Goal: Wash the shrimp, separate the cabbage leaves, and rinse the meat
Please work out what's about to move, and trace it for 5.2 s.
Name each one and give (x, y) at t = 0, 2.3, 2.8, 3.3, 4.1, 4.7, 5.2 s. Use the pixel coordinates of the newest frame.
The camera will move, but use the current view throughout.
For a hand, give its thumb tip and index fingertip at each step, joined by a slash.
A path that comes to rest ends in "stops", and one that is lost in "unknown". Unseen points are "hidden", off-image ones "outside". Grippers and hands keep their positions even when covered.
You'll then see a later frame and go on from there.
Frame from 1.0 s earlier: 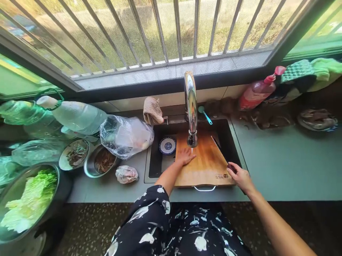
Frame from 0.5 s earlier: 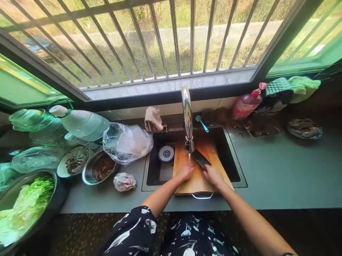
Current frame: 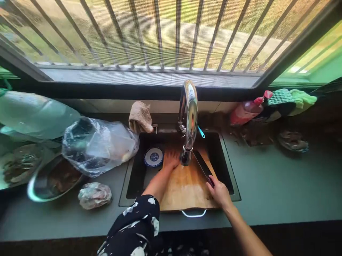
wooden cutting board: (187, 181) (187, 181) (187, 181) (187, 181) (196, 191) (207, 220) (202, 215)
cleaver with dark handle: (204, 167) (184, 175) (216, 172) (223, 169) stops
right hand: (209, 184)/(209, 178) (187, 176)/(186, 178) (218, 181)/(219, 179) (222, 174)/(222, 171) unknown

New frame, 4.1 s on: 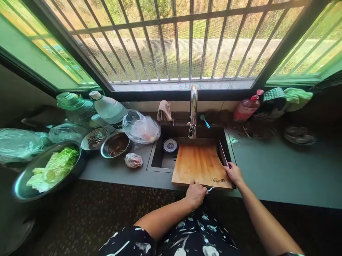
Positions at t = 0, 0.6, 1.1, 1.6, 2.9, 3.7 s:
wooden cutting board: (200, 166) (206, 176) (204, 174) (204, 178) (204, 172) (203, 173)
cleaver with dark handle: (224, 151) (225, 151) (223, 150) (220, 152) (212, 143) (234, 156)
left hand: (207, 194)/(203, 193) (212, 198)/(204, 198) (208, 199)/(201, 202) (208, 190)/(198, 193) (202, 184)/(199, 187) (190, 158)/(188, 156)

